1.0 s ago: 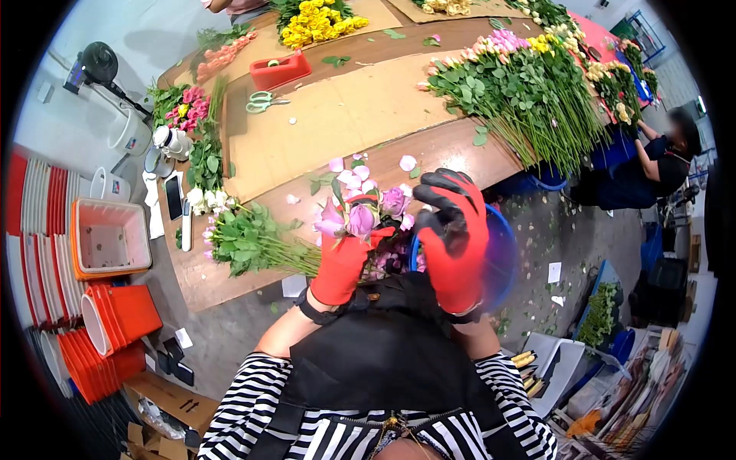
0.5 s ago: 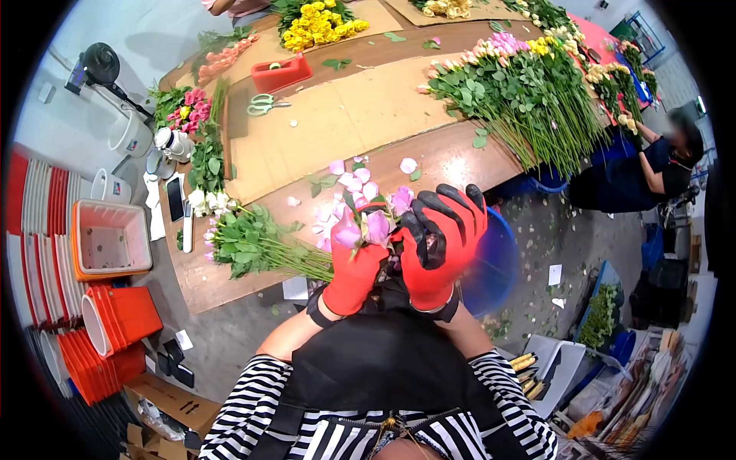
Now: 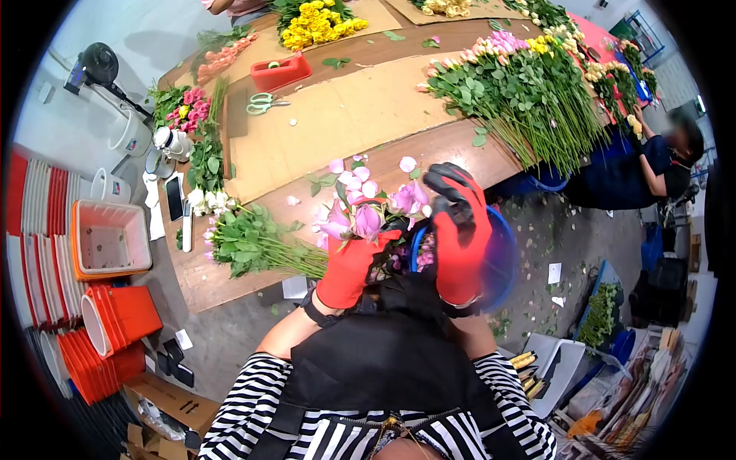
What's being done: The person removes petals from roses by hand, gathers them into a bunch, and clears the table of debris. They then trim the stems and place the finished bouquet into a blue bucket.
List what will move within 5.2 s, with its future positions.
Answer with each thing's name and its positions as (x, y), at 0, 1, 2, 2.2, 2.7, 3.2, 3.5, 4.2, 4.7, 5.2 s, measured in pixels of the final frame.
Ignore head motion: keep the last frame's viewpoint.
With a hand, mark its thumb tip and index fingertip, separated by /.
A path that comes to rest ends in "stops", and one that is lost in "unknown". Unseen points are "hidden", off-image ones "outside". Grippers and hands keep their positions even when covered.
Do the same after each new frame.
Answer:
small bunch of pink roses: (370, 222) (369, 226) (376, 228) (369, 225) (376, 220) (366, 219) (371, 223) (374, 219) (373, 216) (283, 238)
left hand: (384, 244)/(373, 209) (385, 244)/(371, 209) (387, 239)/(389, 226) (389, 244)/(387, 222) (389, 256)/(400, 227) (382, 241)/(388, 220) (381, 229)/(371, 208) (392, 243)/(391, 224) (378, 229)/(386, 216) (240, 214)/(244, 201)
right hand: (435, 209)/(437, 180) (430, 211)/(439, 186) (430, 219)/(428, 205) (442, 221)/(439, 202) (443, 199)/(425, 189) (426, 224)/(440, 200) (404, 220)/(422, 198) (411, 216)/(424, 200) (433, 216)/(456, 168) (392, 277)/(384, 255)

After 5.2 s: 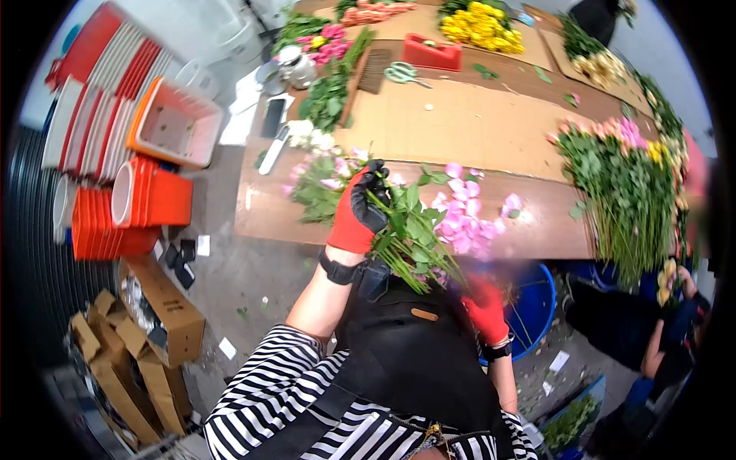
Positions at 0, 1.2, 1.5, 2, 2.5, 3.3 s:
large leafy bunch of pink roses: (323, 190) (323, 190) (323, 190) (335, 219) (328, 207) (461, 272)
pile of loose pink petals: (466, 219) (457, 221) (453, 204) (453, 278) (453, 278) hidden
left hand: (364, 173)/(374, 163) (489, 254)/(468, 231) (468, 189)/(450, 163) (458, 245)/(458, 237) (404, 271)/(409, 261) (449, 383)/(474, 368)
right hand: (464, 300)/(467, 277) (489, 233)/(496, 215) (516, 291)/(525, 280) (486, 291)/(496, 275) (387, 285)/(412, 265) (436, 406)/(457, 406)

